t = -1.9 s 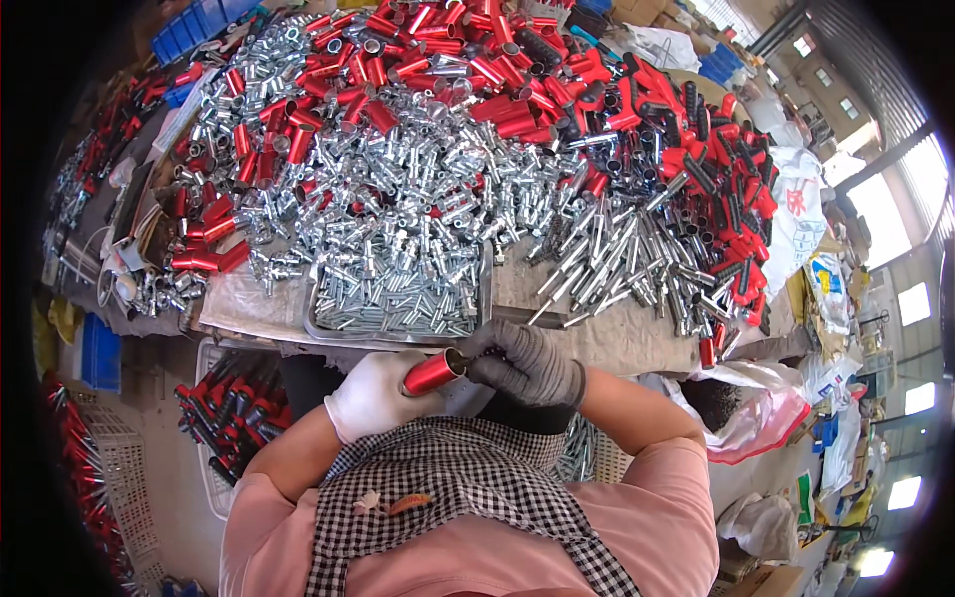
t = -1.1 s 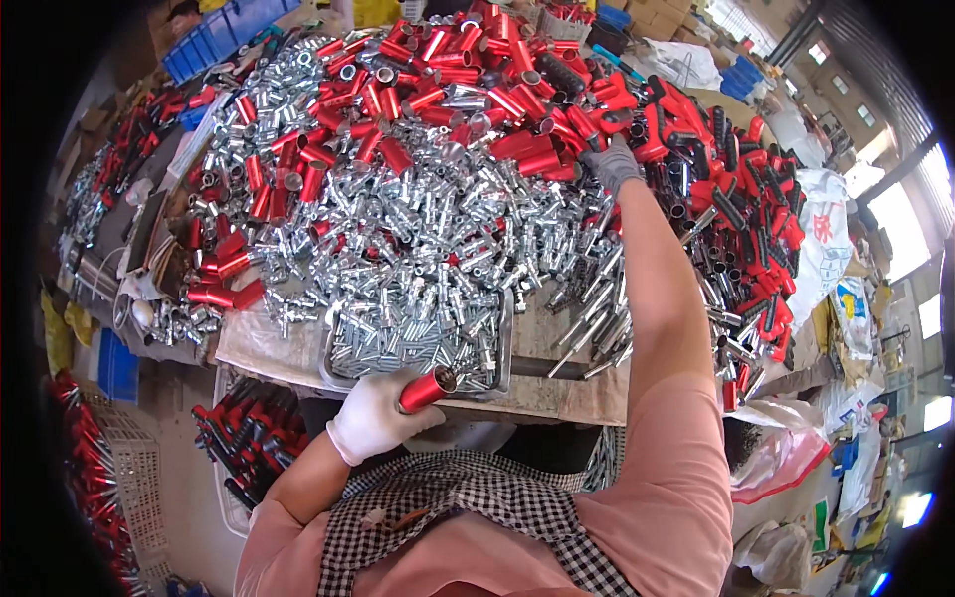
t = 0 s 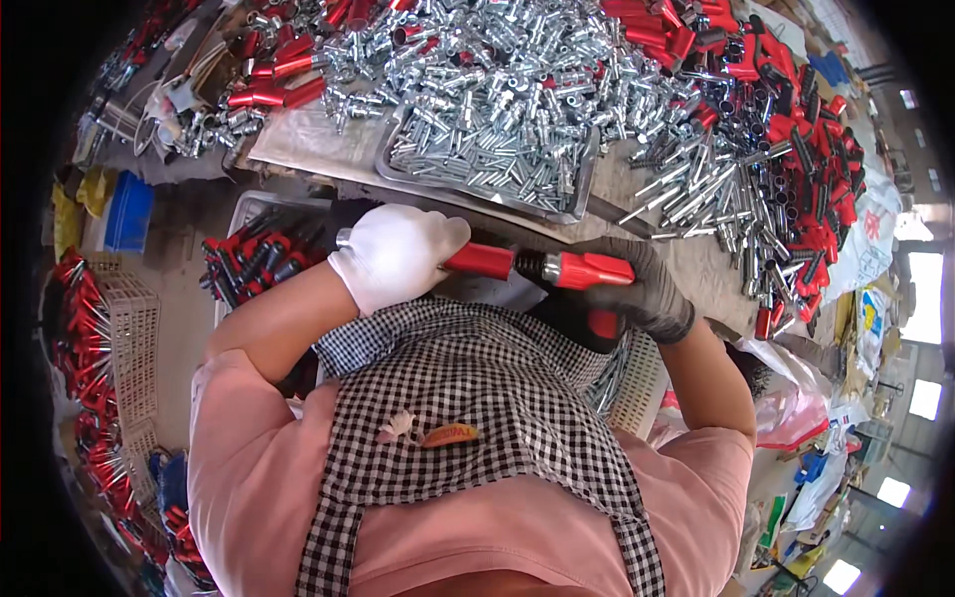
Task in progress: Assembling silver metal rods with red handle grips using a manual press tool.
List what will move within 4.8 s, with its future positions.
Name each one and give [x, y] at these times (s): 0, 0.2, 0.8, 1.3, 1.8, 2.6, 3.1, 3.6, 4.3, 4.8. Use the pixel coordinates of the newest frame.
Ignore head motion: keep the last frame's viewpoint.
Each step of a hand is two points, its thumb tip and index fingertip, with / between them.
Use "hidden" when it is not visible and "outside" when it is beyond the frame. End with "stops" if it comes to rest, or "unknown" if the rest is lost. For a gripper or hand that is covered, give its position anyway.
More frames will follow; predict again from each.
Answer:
silver tube with red sleeve: [466, 257] [474, 316] [492, 242] [480, 282] [484, 237] [478, 282] [488, 244] [462, 244] [415, 207] [376, 182]
red and black pistol grip handle: [600, 275] [550, 331] [535, 320] [550, 329] [521, 337] [556, 315] [552, 309] [518, 339] [440, 332] [502, 311]
left hand: [451, 268]/[443, 241] [454, 357]/[449, 335] [453, 214]/[447, 209] [450, 321]/[450, 300] [453, 205]/[445, 188] [443, 301]/[448, 279] [456, 234]/[445, 222] [439, 227]/[431, 217] [371, 110]/[387, 145] [354, 81]/[352, 156]
right hand: [588, 299]/[569, 254] [564, 332]/[535, 305] [566, 286]/[531, 270] [564, 316]/[535, 273] [534, 270]/[490, 267] [550, 310]/[544, 276] [541, 319]/[519, 287] [497, 297]/[477, 271] [457, 286]/[461, 237] [499, 287]/[441, 225]

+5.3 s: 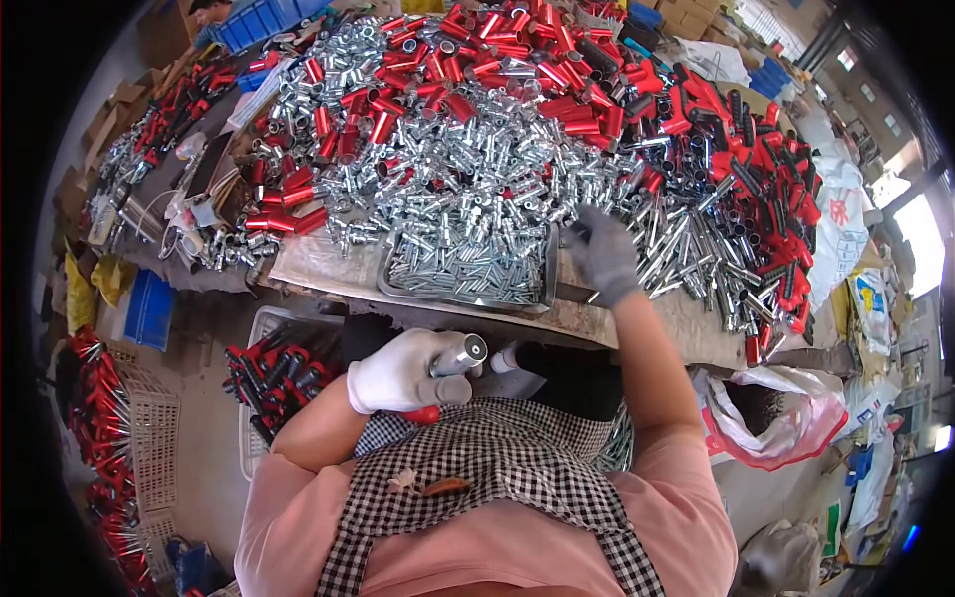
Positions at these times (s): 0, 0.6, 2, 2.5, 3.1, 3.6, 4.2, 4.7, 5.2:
silver tube with red sleeve: [457, 358] [456, 356] [455, 346] [410, 352] [370, 348] [388, 338] hidden hidden hidden
red and black pistol grip handle: [422, 413] [396, 420] hidden hidden hidden hidden hidden hidden hidden
small silver nozzle fitting: hidden [576, 205] [468, 333] [429, 333] [383, 333] [401, 318] hidden hidden hidden
left hand: [477, 400]/[475, 374] [481, 373]/[482, 349] [483, 359]/[486, 321] [435, 361]/[437, 337] [390, 351]/[394, 344] [409, 344]/[413, 328] [449, 340]/[438, 325] [447, 339]/[431, 328] [443, 335]/[428, 322]
right hand: [562, 234]/[578, 220] [589, 211]/[581, 200] [477, 345]/[468, 317] [398, 287]/[377, 264] [324, 162]/[326, 158] [342, 155]/[354, 145] [445, 311]/[419, 307] [467, 296]/[451, 282] [468, 296]/[435, 281]

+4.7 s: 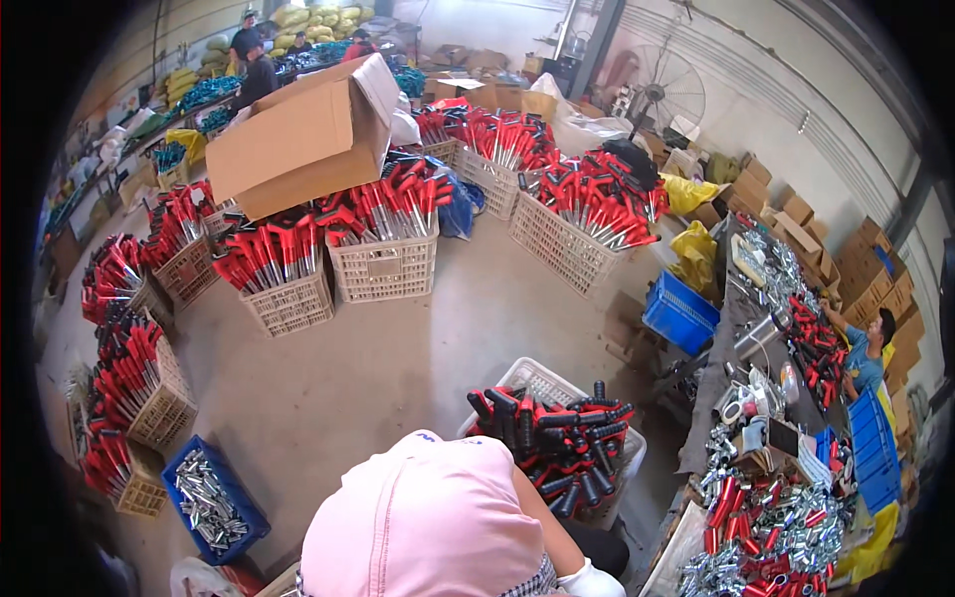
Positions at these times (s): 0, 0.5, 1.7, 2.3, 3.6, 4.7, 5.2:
red and black pistol grip handle: hidden hidden [545, 572] hidden hidden [550, 596] [527, 584]

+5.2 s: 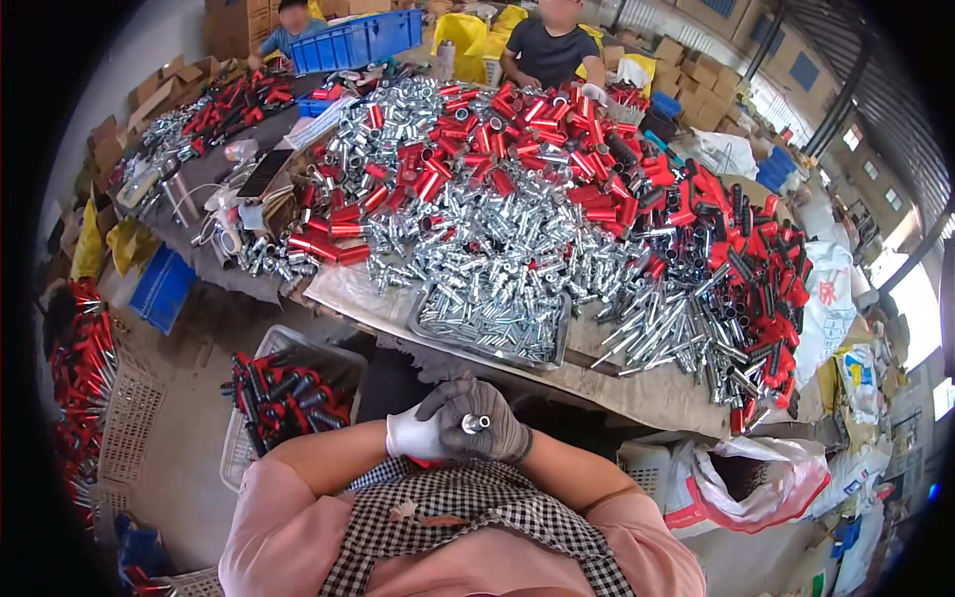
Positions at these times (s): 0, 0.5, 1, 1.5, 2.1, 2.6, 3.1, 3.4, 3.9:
silver tube with red sleeve: hidden [431, 389] hidden hidden hidden hidden [407, 382] [316, 414] hidden
red and black pistol grip handle: [424, 461] [496, 430] [531, 459] [518, 449] [517, 438] [516, 426] [494, 423] [384, 433] hidden
small silver nozzle fitting: [483, 422] [348, 329] hidden hidden hidden hidden hidden [249, 403] hidden
silver metal cap sleeve: [472, 424] [365, 342] hidden hidden hidden hidden [364, 362] [268, 406] hidden
left hand: [478, 433]/[494, 398] [388, 330]/[400, 350] [522, 432]/[529, 435] [507, 408]/[521, 408] [497, 457]/[501, 457] [485, 406]/[503, 418] [339, 341]/[362, 349] [301, 392]/[305, 397] [266, 462]/[264, 458]
right hand: [437, 448]/[424, 427] [493, 454]/[485, 400] [525, 445]/[520, 444] [523, 404]/[510, 405] [491, 395]/[489, 383] [521, 439]/[504, 406] [478, 387]/[445, 403] [379, 411]/[359, 413] [435, 424]/[430, 418]

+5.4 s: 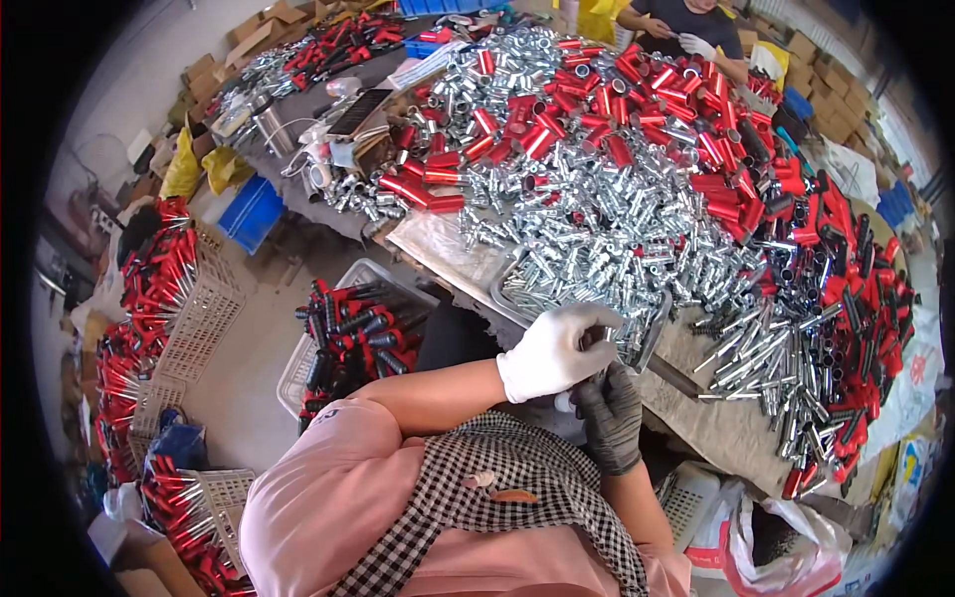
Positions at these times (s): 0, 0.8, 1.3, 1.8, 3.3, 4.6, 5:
silver metal rod: [600, 373] [606, 346] [674, 326] [664, 333] [588, 373] [655, 401] [673, 367]
small silver connector piece: hidden hidden hidden hidden [560, 323] [650, 386] [665, 333]
left hand: [603, 345]/[614, 323] [610, 365]/[648, 294] [569, 88]/[572, 87] [585, 103]/[583, 101] [586, 306]/[567, 286] [635, 391]/[662, 382] [808, 288]/[786, 246]
right hand: [581, 383]/[586, 358] [604, 350]/[597, 333] [649, 353]/[661, 330] [653, 345]/[652, 339] [596, 418]/[602, 376] [637, 399]/[647, 372] [664, 377]/[672, 362]

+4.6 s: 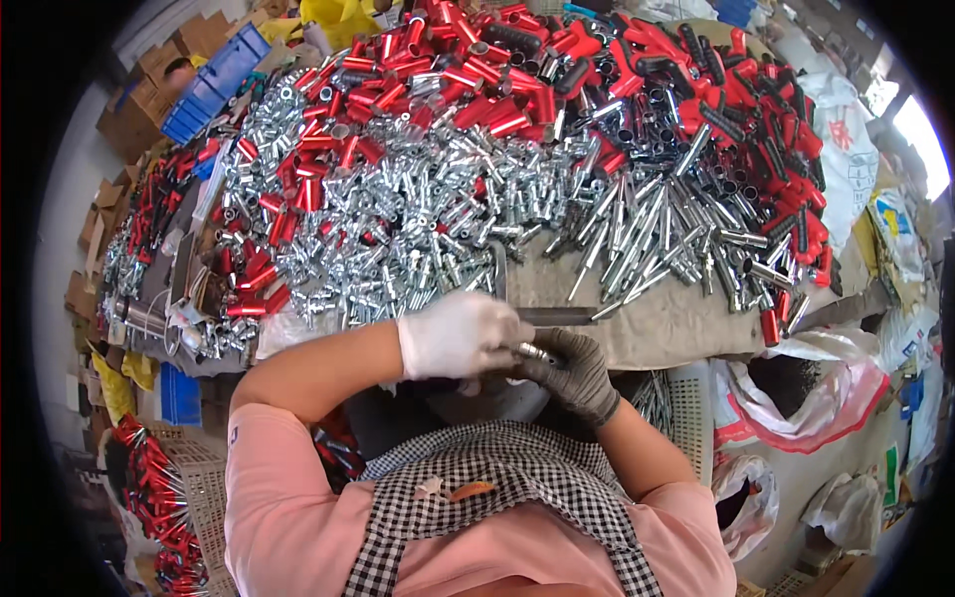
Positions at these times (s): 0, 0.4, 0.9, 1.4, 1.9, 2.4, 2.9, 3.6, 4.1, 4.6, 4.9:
silver metal rod: [543, 357] [549, 308] [548, 304] [530, 336] [484, 388] hidden hidden hidden hidden hidden hidden
small silver connector piece: [524, 348] [519, 282] [517, 275] [500, 308] [443, 368] hidden hidden hidden hidden hidden hidden
slotted chrome tube: hidden hidden [592, 117] [395, 312] [361, 358] [434, 429] [474, 384] [477, 410] [470, 434] [457, 440] [476, 427]
left hand: [506, 365]/[529, 339] [656, 133]/[611, 109] [574, 145]/[584, 146] [384, 297]/[397, 277] [347, 366]/[332, 322] [401, 407]/[419, 418] [419, 311]/[424, 287] [440, 397]/[440, 393] [432, 412]/[437, 415] [449, 454]/[440, 429] [459, 443]/[454, 419]
right hand: [519, 368]/[519, 333] [544, 324]/[547, 303] [543, 326]/[548, 302] [532, 354]/[535, 332] [494, 413]/[495, 384] [448, 457]/[452, 399] [482, 418]/[484, 389] [474, 436]/[475, 402] [465, 451]/[464, 403] [475, 451]/[465, 418] [489, 436]/[493, 405]

